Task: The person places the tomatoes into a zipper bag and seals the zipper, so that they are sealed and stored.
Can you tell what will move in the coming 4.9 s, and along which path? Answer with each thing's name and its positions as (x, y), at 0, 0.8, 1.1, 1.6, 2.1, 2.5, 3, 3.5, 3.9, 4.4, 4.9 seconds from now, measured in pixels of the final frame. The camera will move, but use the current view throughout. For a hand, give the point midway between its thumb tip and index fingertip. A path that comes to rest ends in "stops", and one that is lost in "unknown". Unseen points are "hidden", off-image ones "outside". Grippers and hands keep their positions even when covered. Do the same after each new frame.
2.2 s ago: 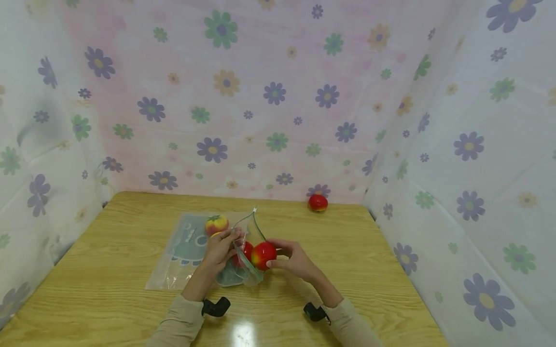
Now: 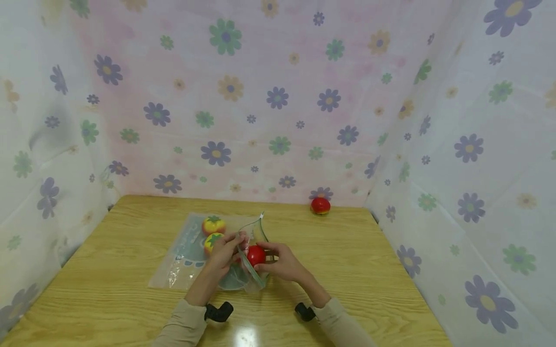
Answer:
red tomato: (256, 255) (255, 253) (253, 251) (249, 252) stops
right hand: (260, 256) (258, 253) (258, 249) (257, 248) (252, 250) (256, 247) (275, 230) (288, 233) (300, 226) (311, 221) (315, 216)

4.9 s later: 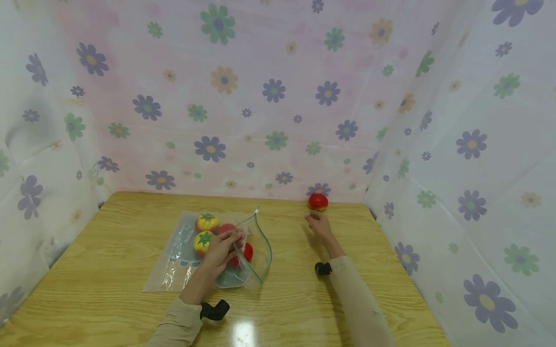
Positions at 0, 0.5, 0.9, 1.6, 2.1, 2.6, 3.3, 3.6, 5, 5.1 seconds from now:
red tomato: (318, 201) (319, 200) (321, 201) (322, 201) (321, 201) (322, 202) (317, 199) (314, 201) (298, 225) (296, 228)
right hand: (312, 213) (321, 210) (324, 211) (330, 200) (331, 201) (331, 201) (325, 198) (322, 200) (305, 223) (303, 227)

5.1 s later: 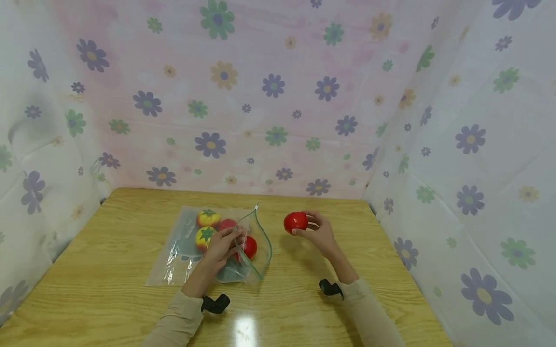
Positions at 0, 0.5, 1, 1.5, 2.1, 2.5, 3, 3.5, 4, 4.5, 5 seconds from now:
red tomato: (295, 223) (286, 235) (277, 244) (271, 249) (267, 250) (265, 251) (261, 252) (259, 249) (256, 245) (254, 244) (250, 245)
right hand: (302, 222) (293, 234) (284, 243) (279, 247) (274, 249) (272, 251) (267, 252) (266, 248) (263, 245) (260, 246) (256, 245)

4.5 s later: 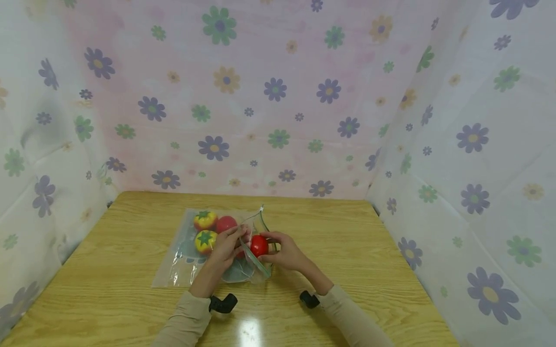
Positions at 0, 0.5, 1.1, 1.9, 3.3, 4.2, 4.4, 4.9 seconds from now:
clear zipper bag with green cartoon print: (215, 247) (216, 246) (215, 246) (215, 246) (226, 248) (249, 240) (252, 237) (252, 217)
red tomato: (258, 246) (254, 247) (249, 251) (248, 252) (246, 260) (262, 251) (263, 248) hidden
left hand: (251, 228) (250, 226) (251, 225) (251, 226) (252, 231) (261, 276) (260, 270) (217, 220)
right hand: (264, 247) (260, 246) (255, 249) (266, 236) (278, 217) (286, 208) (288, 204) (300, 193)

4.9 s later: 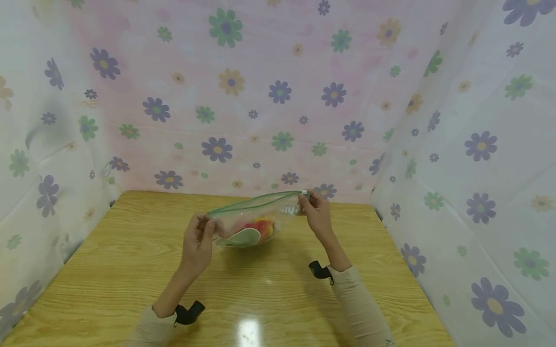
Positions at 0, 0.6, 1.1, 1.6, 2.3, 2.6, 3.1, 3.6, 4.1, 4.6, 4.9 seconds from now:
clear zipper bag with green cartoon print: (255, 221) (249, 225) (248, 227) (246, 229) (245, 229) (241, 229) (236, 231) stops
left hand: (219, 223) (199, 192) (200, 188) (197, 190) (214, 176) (251, 178) (281, 188) (286, 187) (281, 188) (278, 189) (275, 188)
right hand: (303, 197) (304, 186) (306, 188) (306, 190) (302, 187) (299, 187) (294, 188) stops

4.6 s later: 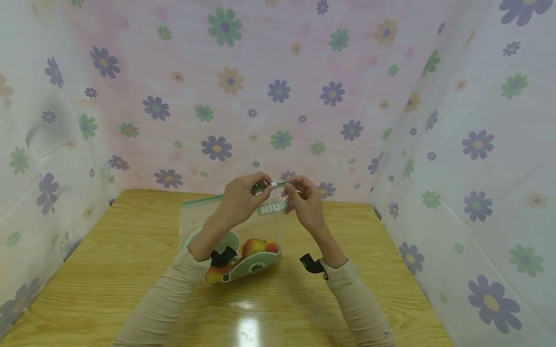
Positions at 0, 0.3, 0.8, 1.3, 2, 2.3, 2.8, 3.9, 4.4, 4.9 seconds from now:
clear zipper bag with green cartoon print: (235, 234) (236, 232) (239, 231) (246, 228) (247, 226) (249, 225) (250, 222) (249, 226) (258, 245) (258, 243)
left hand: (277, 187) (274, 186) (262, 187) (243, 183) (230, 183) (216, 180) (204, 177) (202, 180) (215, 191) (215, 192)
right hand: (291, 185) (292, 184) (296, 184) (302, 182) (301, 185) (305, 183) (309, 185) (311, 192) (317, 192) (314, 202)

